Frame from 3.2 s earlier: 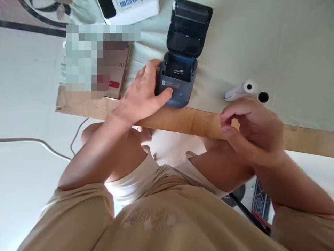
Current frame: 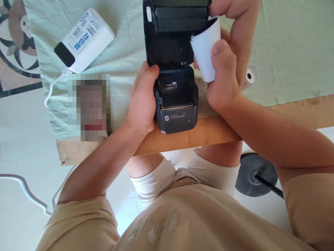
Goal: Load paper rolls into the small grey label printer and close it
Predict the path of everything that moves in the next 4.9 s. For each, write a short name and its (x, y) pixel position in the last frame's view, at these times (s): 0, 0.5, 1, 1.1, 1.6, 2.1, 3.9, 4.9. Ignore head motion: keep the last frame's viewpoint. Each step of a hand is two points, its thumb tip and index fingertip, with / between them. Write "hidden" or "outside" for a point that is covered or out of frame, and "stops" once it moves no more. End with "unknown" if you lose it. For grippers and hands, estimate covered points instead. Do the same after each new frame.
small grey label printer: (176, 94) (173, 91) (175, 90) (175, 92) (177, 88) (177, 86) (178, 85) (215, 48)
thin paper roll with wide black core: (207, 49) (201, 69) (190, 72) (188, 75) (186, 70) (181, 79) hidden hidden
left hand: (156, 65)/(170, 68) (159, 79)/(158, 65) (161, 78)/(163, 61) (163, 80)/(162, 59) (158, 58)/(161, 45) (160, 66)/(162, 43) (180, 97)/(168, 47) (174, 98)/(181, 76)
right hand: (202, 38)/(196, 15) (178, 76)/(194, 61) (191, 90)/(183, 66) (186, 91)/(186, 71) (185, 86)/(187, 73) (185, 81)/(177, 82) (188, 98)/(177, 55) outside/(212, 30)

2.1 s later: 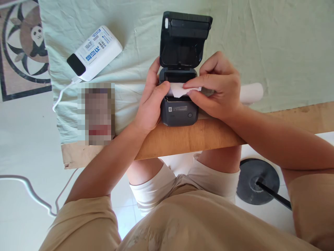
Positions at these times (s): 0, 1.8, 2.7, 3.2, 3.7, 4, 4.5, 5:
small grey label printer: (179, 94) (180, 94) (213, 63) (207, 68) (184, 85) (184, 86) (188, 85) (187, 82)
thin paper roll with wide black core: (183, 89) hidden hidden hidden hidden hidden (186, 96) (186, 96)
left hand: (164, 77)/(166, 58) (182, 104)/(172, 60) (176, 104)/(183, 85) (179, 114)/(173, 125) (159, 63)/(181, 63) (161, 66)/(178, 76) (170, 72)/(179, 77) (182, 81)/(184, 75)
right hand: (186, 90)/(179, 91) (189, 105)/(180, 67) (241, 18)/(210, 47) (221, 54)/(210, 40) (193, 86)/(187, 52) (193, 98)/(187, 57) (200, 91)/(198, 54) (219, 53)/(233, 62)

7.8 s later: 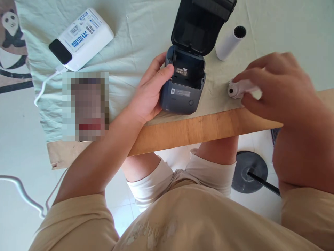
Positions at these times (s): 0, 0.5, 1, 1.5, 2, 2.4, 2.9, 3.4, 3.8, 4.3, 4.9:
thicker paper roll with small core: (242, 88) (267, 54) (211, 45) (210, 33) (191, 67) (187, 77) (188, 78) stops
left hand: (176, 61)/(178, 56) (174, 56)/(176, 54) (173, 58)/(174, 54) (177, 58)/(177, 55) (178, 58)/(177, 56) (185, 72)/(176, 53) (185, 84)/(169, 46) (185, 89)/(172, 50) (181, 80)/(173, 48) (181, 70)/(183, 64) (167, 45)/(177, 62)
right hand: (244, 90)/(232, 82) (230, 89)/(231, 71) (200, 72)/(215, 61) (207, 54)/(221, 56) (191, 71)/(196, 76) (182, 104)/(185, 99) (185, 97)/(185, 79) (225, 56)/(216, 33) (195, 83)/(192, 50) (192, 93)/(186, 55) unknown

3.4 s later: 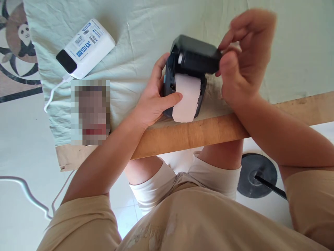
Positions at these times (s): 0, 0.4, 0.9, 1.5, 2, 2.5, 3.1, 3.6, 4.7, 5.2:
small grey label printer: (187, 78) (185, 81) (186, 85) (185, 80) (186, 79) (191, 83) (190, 84) (183, 78) (176, 80) (178, 80)
thicker paper roll with small core: (188, 85) (188, 85) (188, 85) (188, 85) (188, 85) (194, 84) (196, 85) (228, 49) (211, 67) (208, 66)
left hand: (185, 95)/(172, 55) (181, 86)/(172, 55) (180, 76)/(182, 70) (166, 52)/(177, 69) (165, 51)/(177, 66) (184, 62)/(193, 68) (182, 67)/(185, 63) (174, 76)/(172, 60) (171, 74)/(165, 60) (177, 77)/(169, 62)
right hand: (224, 63)/(215, 39) (195, 89)/(191, 55) (191, 99)/(186, 60) unknown

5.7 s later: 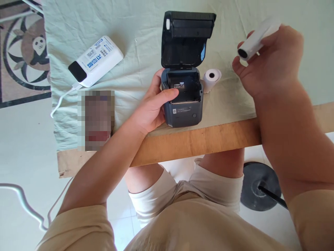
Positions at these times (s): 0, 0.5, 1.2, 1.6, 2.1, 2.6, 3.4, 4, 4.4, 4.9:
thin paper roll with wide black core: (257, 40) (229, 58) (185, 87) (181, 87) (184, 92) (184, 92) (184, 92) (184, 92) (184, 92) (191, 90)
left hand: (182, 89)/(173, 74) (180, 87)/(170, 73) (179, 83)/(172, 63) (176, 84)/(165, 59) (185, 100)/(169, 63) (174, 82)/(172, 75) (165, 75)/(177, 72) (173, 77)/(173, 86) (181, 81)/(184, 73) (191, 77)/(190, 72)

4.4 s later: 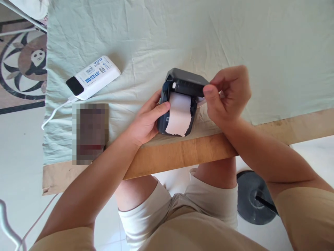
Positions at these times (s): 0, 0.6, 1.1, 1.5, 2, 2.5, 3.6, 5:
small grey label printer: (180, 103) (180, 105) (181, 104) (176, 102) (175, 100) (174, 100) stops
thin paper roll with wide black core: (181, 102) (183, 105) (185, 104) (208, 70) (229, 64) (207, 73) hidden hidden
thicker paper roll with small core: (198, 97) (198, 97) (198, 97) (198, 97) (198, 97) (198, 97) (198, 83) (213, 73)
left hand: (173, 99)/(176, 91) (180, 97)/(181, 91) (179, 99)/(179, 93) (168, 93)/(171, 96) (161, 92)/(170, 95) stops
right hand: (205, 89)/(201, 85) (184, 100)/(182, 101) (186, 108)/(183, 96) (206, 75)/(212, 71) (213, 65)/(223, 65) (207, 84)/(213, 66) (188, 94)/(202, 78) (204, 81)/(206, 60)

